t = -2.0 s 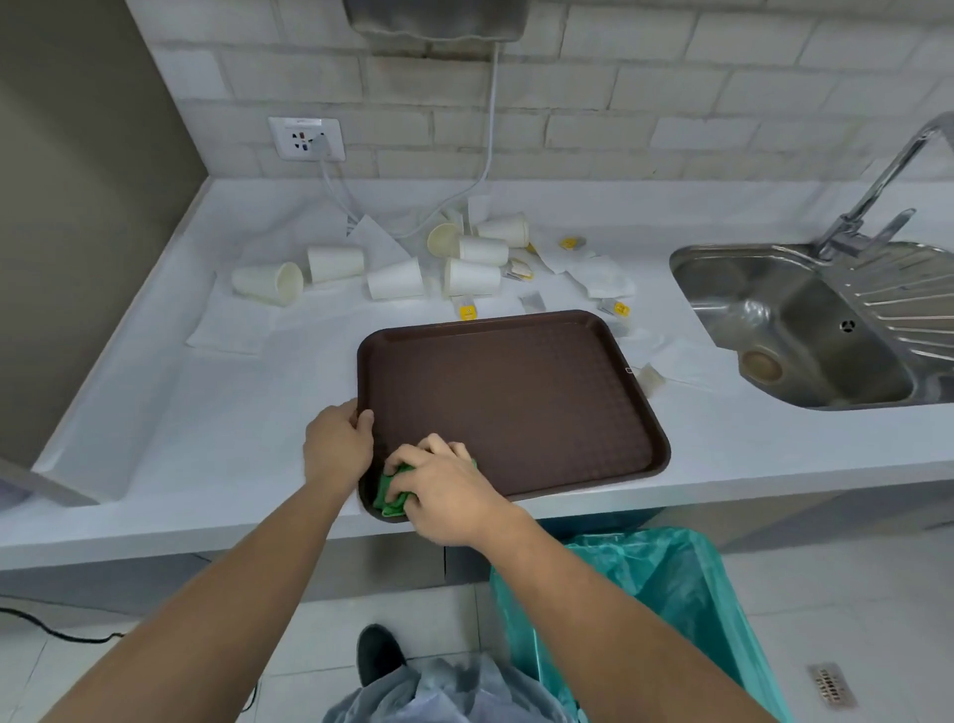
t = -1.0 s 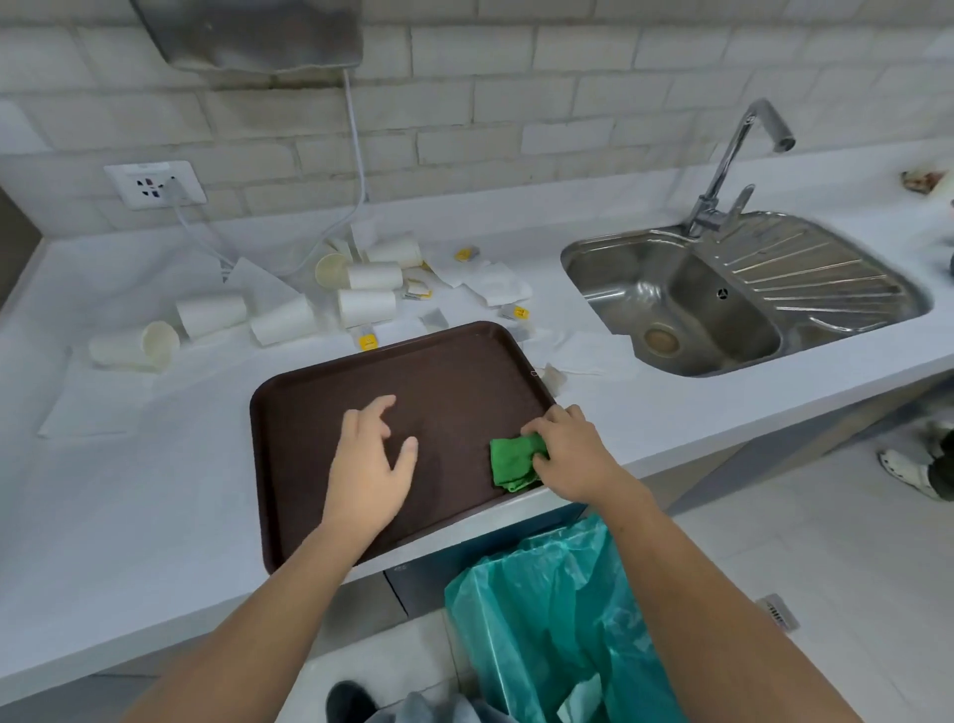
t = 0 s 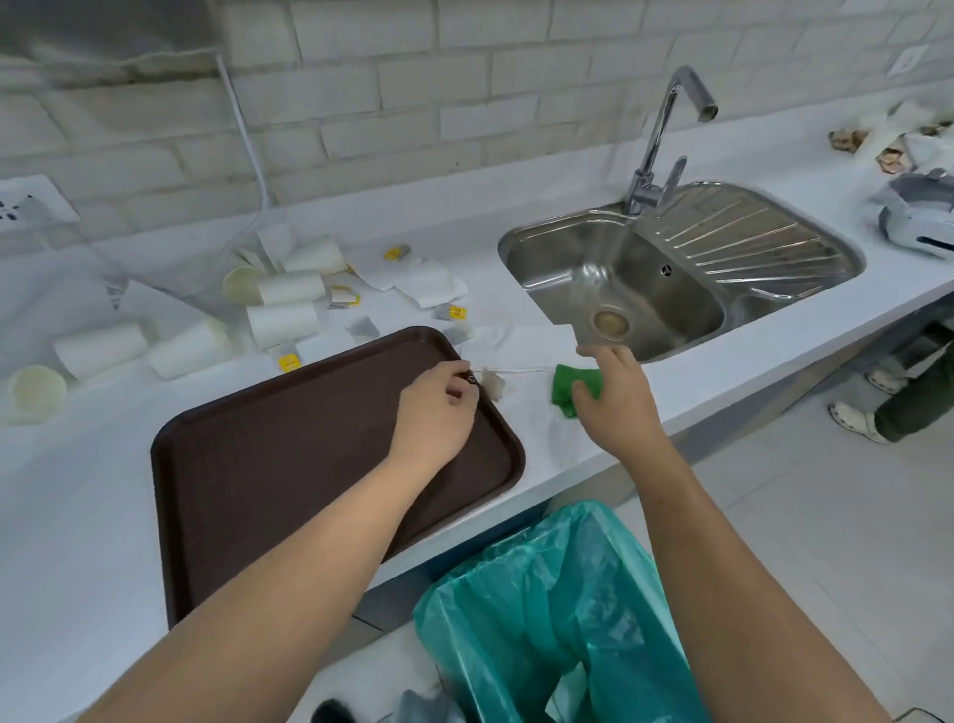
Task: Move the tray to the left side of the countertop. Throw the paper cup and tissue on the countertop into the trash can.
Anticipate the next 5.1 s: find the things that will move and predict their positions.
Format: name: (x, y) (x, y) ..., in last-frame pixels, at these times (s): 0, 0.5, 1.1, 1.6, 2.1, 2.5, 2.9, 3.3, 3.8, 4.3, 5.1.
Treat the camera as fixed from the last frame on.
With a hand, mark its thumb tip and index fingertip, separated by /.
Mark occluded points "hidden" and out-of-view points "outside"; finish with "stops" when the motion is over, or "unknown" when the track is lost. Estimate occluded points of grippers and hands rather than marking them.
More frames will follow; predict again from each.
brown plastic tray: (320, 470) (339, 474) (271, 536) (215, 594) (81, 659) outside outside outside outside outside outside
green cloth: (572, 388) (594, 386) stops
left hand: (469, 385)/(468, 363) (197, 471)/(169, 440) (96, 599)/(59, 503) (23, 596)/(54, 577) outside outside outside outside outside outside outside
right hand: (582, 384)/(581, 350) (509, 428)/(512, 422) (465, 439)/(486, 438) (412, 492)/(431, 470) (308, 523)/(306, 514) (216, 541)/(207, 537) (180, 526)/(177, 502) (178, 510)/(172, 485) (165, 477)/(182, 461) (95, 413)/(86, 391) (56, 385)/(53, 345)

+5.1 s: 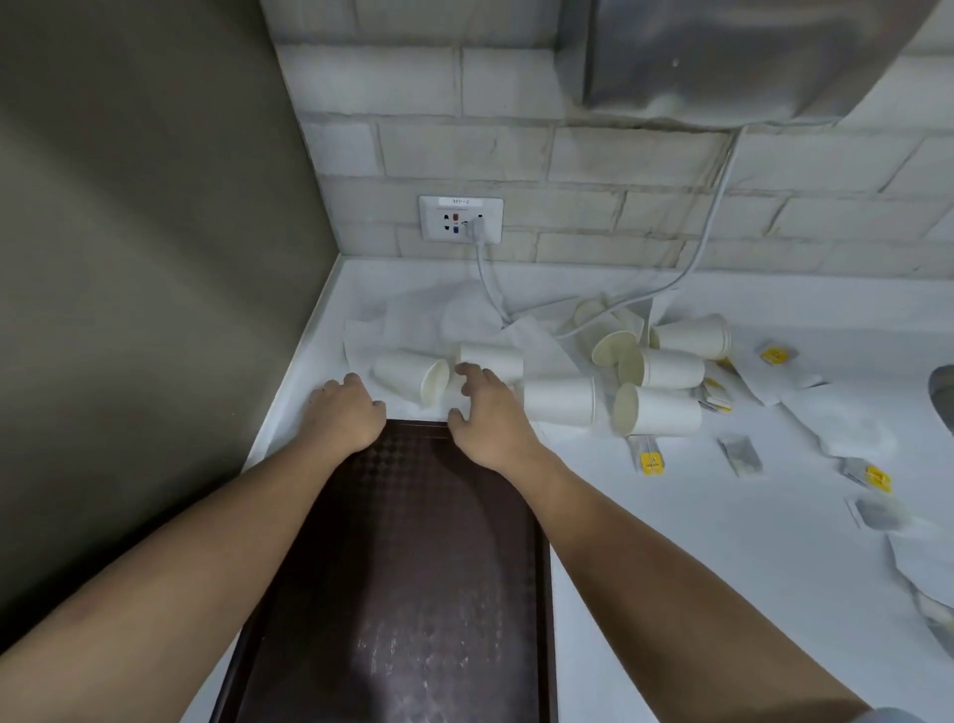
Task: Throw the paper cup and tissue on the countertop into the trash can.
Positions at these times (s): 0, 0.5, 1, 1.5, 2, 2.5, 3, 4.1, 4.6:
white paper cup: (411, 376) (426, 347) (483, 338) (496, 353) (440, 339) (468, 344) (488, 316) (837, 625) outside
flat white tissue: (373, 346) (380, 367) (387, 335) (376, 358) stops
white paper napkin: (927, 566) (927, 566) (927, 566) (927, 566) (927, 566) (927, 566) (927, 566) (865, 669) outside
left hand: (372, 401)/(351, 388) (359, 355)/(359, 336) (349, 311)/(344, 290) (470, 333)/(491, 335) (465, 364)/(427, 345) (498, 371)/(464, 354) (521, 347)/(483, 300) outside/(895, 696) outside
right hand: (455, 410)/(459, 367) (426, 374)/(425, 348) (513, 330)/(500, 294) (531, 336)/(526, 307) (554, 363)/(560, 344) (643, 467)/(642, 443) (678, 446)/(670, 448) outside outside

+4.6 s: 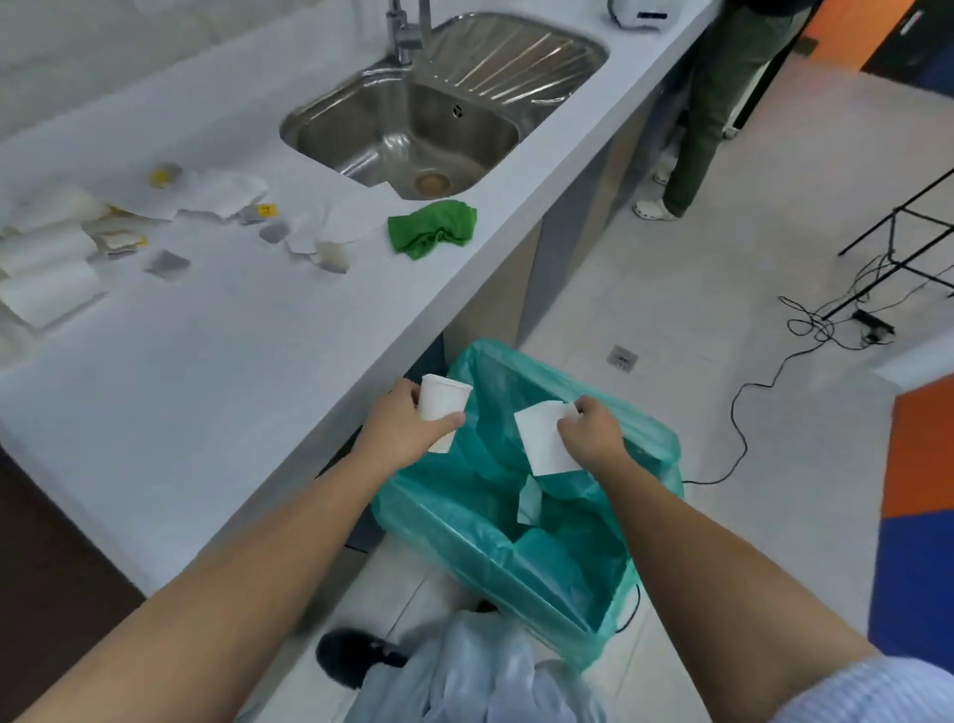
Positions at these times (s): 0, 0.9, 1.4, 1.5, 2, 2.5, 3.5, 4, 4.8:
white paper cup: (49, 294) (49, 294) (49, 294) (49, 294) (49, 294) (49, 294) (49, 294) (49, 294) (56, 258)
white paper napkin: (547, 437) (509, 500) hidden hidden hidden hidden hidden hidden hidden
long white tissue: (340, 219) (340, 219) (340, 219) (340, 219) (340, 219) (345, 200) (131, 233) (32, 310) outside
used tea bag: (331, 258) (331, 258) (331, 258) (331, 258) (268, 274) (203, 291) (91, 326) (23, 348) outside
left hand: (465, 416)/(428, 396) (402, 339)/(383, 314) (160, 291)/(146, 276) (133, 299)/(121, 285) (169, 283)/(152, 269) (189, 269)/(209, 271) (112, 215)/(167, 234) outside/(13, 308) outside
right hand: (569, 423)/(568, 413) (483, 333)/(481, 332) (329, 287)/(338, 264) (328, 282)/(345, 248) (308, 249)/(304, 256) (291, 243)/(286, 212) (138, 242)/(153, 239) (58, 269)/(29, 232) (59, 287)/(69, 237)

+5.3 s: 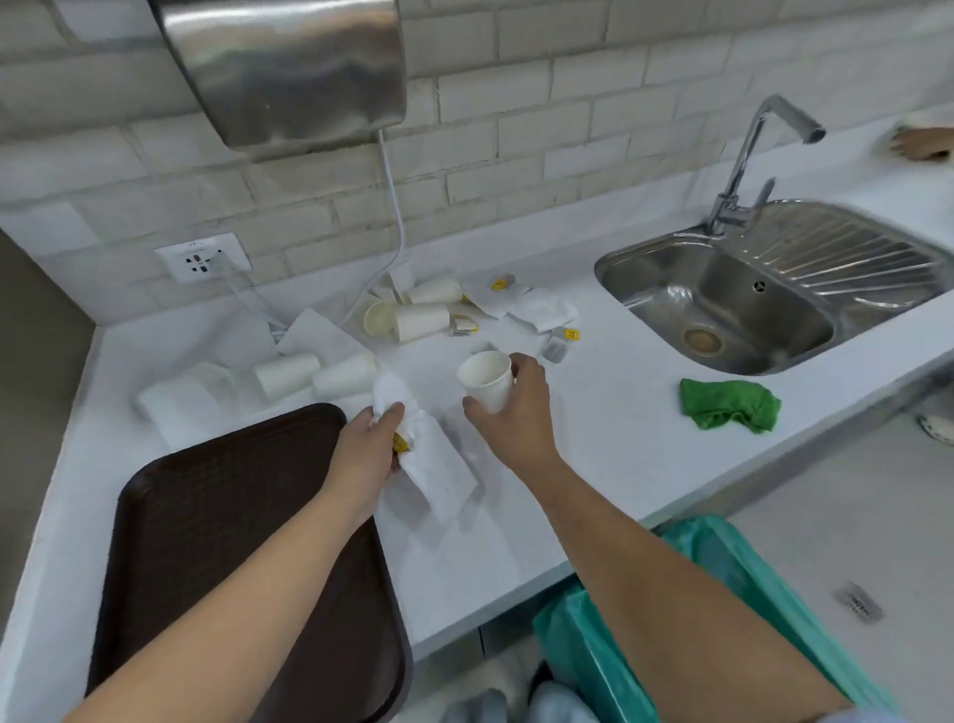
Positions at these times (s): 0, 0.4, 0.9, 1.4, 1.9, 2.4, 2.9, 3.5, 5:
white paper cup: (486, 380) (634, 499) (840, 675) outside hidden hidden hidden hidden hidden
white paper cup: (344, 377) (344, 377) (344, 377) (344, 377) (344, 377) (344, 377) (344, 377) (338, 380) (245, 400)
long white tissue: (428, 447) (559, 566) outside outside outside hidden hidden hidden hidden
square white tissue: (316, 338) (316, 338) (316, 338) (316, 338) (316, 338) (316, 338) (316, 338) (316, 338) (309, 312)
used tea bag: (400, 443) (511, 519) (705, 628) outside hidden hidden hidden hidden hidden
left hand: (400, 407)/(413, 410) (519, 484)/(529, 487) (735, 597)/(729, 602) (771, 631)/(698, 588) (671, 533)/(668, 517) (471, 423)/(474, 412) (359, 391)/(359, 378) (334, 398)/(304, 362) (285, 396)/(242, 375)
right hand: (466, 403)/(504, 367) (603, 510)/(646, 476) (807, 692)/(850, 639) outside/(853, 681) (759, 591)/(762, 558) (562, 445)/(569, 429) (449, 395)/(453, 379) (357, 374)/(366, 371) (331, 311)/(323, 315)

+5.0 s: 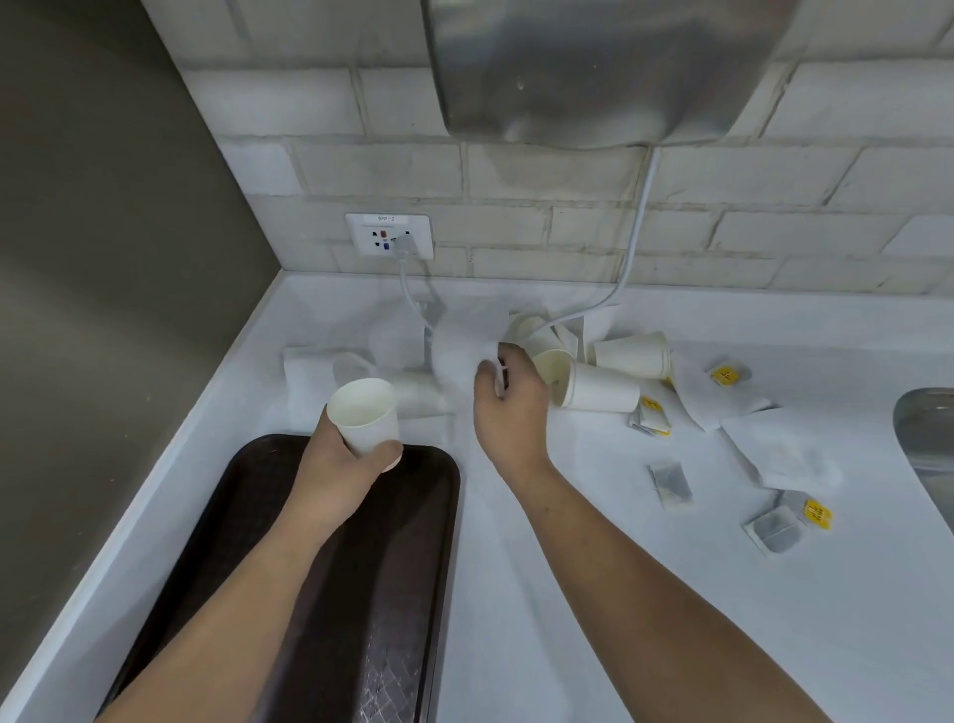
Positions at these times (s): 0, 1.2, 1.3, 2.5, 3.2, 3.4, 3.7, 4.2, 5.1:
white paper cup: (365, 420) (447, 417) (453, 416) (481, 443) (521, 649) outside outside outside hidden
square white tissue: (467, 353) (490, 440) (496, 439) (528, 486) outside outside outside outside outside
folded tea bag with yellow tag: (650, 416) (650, 416) (647, 415) (674, 433) (701, 711) outside outside outside hidden
left hand: (401, 445)/(369, 399) (476, 454)/(462, 402) (483, 454)/(467, 402) (515, 490)/(495, 431) outside/(541, 655) outside outside outside outside
right hand: (492, 364)/(481, 366) (645, 447)/(661, 417) (651, 440)/(659, 417) (683, 446)/(688, 458) outside outside outside outside outside

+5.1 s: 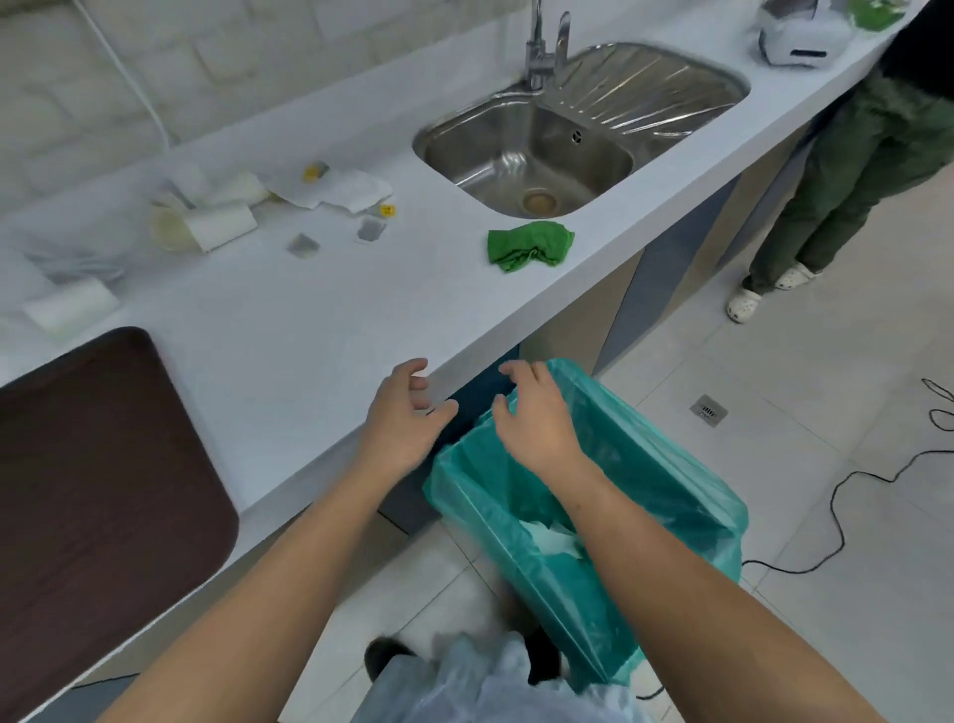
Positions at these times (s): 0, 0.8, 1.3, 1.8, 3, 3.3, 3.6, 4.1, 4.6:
gray tea bag with yellow tag: (377, 222) (377, 222) (372, 212) (362, 218) (235, 281) (229, 288) (230, 283) hidden hidden
crumpled white tissue: (353, 189) (353, 189) (353, 189) (353, 189) (353, 189) (353, 189) (340, 185) (292, 176) (282, 250)
left hand: (453, 400)/(423, 359) (236, 310)/(211, 284) (250, 274)/(227, 256) (268, 248)/(249, 233) (223, 268)/(221, 252) (220, 275)/(215, 262) (220, 271)/(217, 257) (161, 225)/(165, 234) (210, 219)/(201, 224)
right hand: (501, 393)/(503, 366) (313, 282)/(314, 258) (368, 217)/(380, 197) (361, 202)/(360, 202) (287, 243)/(289, 231) (304, 211)/(293, 207) (328, 213)/(341, 203) (295, 182)/(291, 177) (227, 221)/(223, 178)

